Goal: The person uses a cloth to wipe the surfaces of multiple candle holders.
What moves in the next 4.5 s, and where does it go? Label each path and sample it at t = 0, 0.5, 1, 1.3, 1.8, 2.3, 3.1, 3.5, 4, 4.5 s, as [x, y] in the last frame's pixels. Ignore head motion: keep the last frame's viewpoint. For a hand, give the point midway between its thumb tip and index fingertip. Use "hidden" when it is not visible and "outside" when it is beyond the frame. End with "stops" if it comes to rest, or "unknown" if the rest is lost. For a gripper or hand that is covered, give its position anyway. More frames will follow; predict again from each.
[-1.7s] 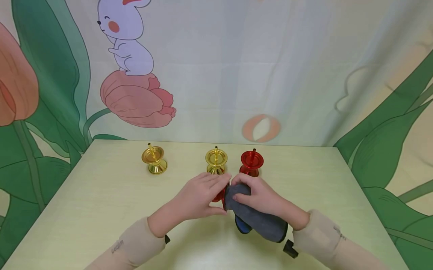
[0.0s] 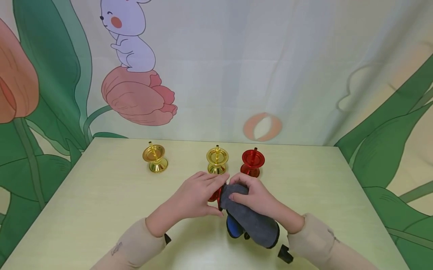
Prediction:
red candle holder: [215, 194] [218, 193] [211, 194] [210, 193] [203, 191] [211, 188] [214, 198] [215, 202] [215, 195] [218, 192]
left hand: [226, 191] [225, 191] [223, 194] [221, 193] [212, 187] [218, 184] [225, 192] [226, 191] [221, 183] [226, 186]
right hand: [228, 187] [230, 184] [226, 186] [228, 185] [240, 178] [233, 179] [231, 182] [231, 186] [234, 180] [235, 179]

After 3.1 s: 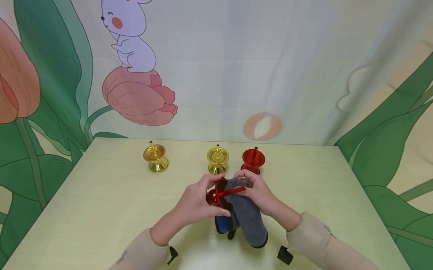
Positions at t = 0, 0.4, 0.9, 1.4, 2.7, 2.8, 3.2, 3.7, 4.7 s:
red candle holder: [215, 196] [216, 199] [216, 192] [219, 189] [221, 187] [221, 187] [219, 189] [219, 188] [219, 196]
left hand: [226, 190] [227, 189] [222, 181] [227, 184] [227, 182] [227, 183] [228, 184] [224, 178] [228, 182]
right hand: [232, 180] [232, 184] [234, 178] [236, 177] [238, 174] [238, 175] [236, 177] [238, 175] [236, 179]

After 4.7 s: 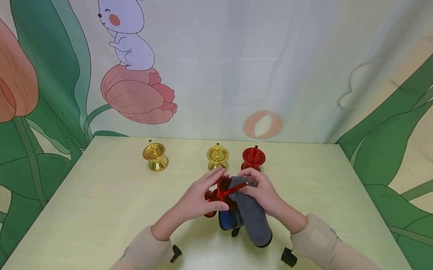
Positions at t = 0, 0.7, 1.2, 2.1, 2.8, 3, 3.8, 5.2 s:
gray and blue cloth: [250, 211] [247, 211] [248, 205] [232, 199] [238, 205] [241, 205] [242, 203] [243, 200]
red candle holder: [219, 196] [219, 190] [218, 199] [215, 177] [222, 185] [223, 187] [223, 187] [222, 183]
left hand: [227, 182] [227, 185] [227, 189] [217, 169] [224, 173] [225, 173] [220, 166] [218, 166]
right hand: [236, 178] [236, 177] [237, 172] [239, 172] [239, 172] stops

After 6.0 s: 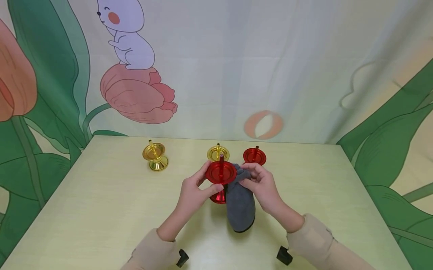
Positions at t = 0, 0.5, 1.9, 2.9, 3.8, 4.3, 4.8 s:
gray and blue cloth: [240, 199] [243, 204] [242, 205] [250, 196] [254, 199] stops
red candle holder: [221, 180] [223, 190] [220, 191] [195, 164] [189, 158] stops
left hand: [217, 169] [218, 173] [223, 176] [200, 157] [194, 151] [194, 149] [208, 145]
right hand: [239, 171] [240, 174] [238, 177] [251, 173] [254, 175] [254, 175] [257, 175]

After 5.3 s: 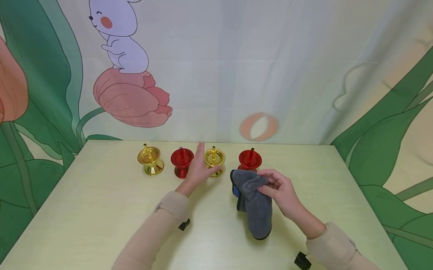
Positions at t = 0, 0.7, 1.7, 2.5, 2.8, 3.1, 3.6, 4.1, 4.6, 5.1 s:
gray and blue cloth: [254, 202] [254, 202] [250, 194] [242, 192] [244, 194] [242, 195] [248, 200] [253, 199] [250, 202] [248, 198]
gold candle holder: [214, 161] [216, 164] [221, 195] [222, 193] [223, 194] [224, 191] [223, 189] [224, 189] stops
left hand: [213, 152] [216, 157] [228, 183] [228, 181] [229, 180] [229, 179] [231, 180] [230, 182] stops
right hand: [255, 178] [254, 178] [249, 170] [243, 175] [241, 173] [240, 175] [246, 176] [248, 176] [243, 185] [239, 190]

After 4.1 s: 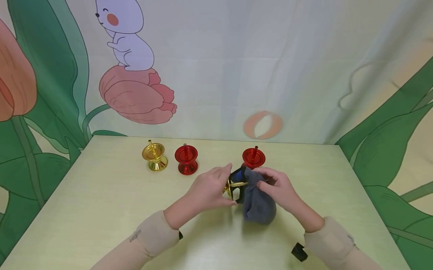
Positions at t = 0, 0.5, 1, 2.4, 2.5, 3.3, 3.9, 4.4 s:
gray and blue cloth: [256, 197] [252, 200] [251, 196] [253, 208] [253, 211] [250, 209] stops
gold candle holder: [227, 187] [227, 189] [227, 190] [225, 194] stops
right hand: [251, 174] [246, 183] [241, 188] [240, 189] [239, 189] [237, 187] [236, 189] [238, 184]

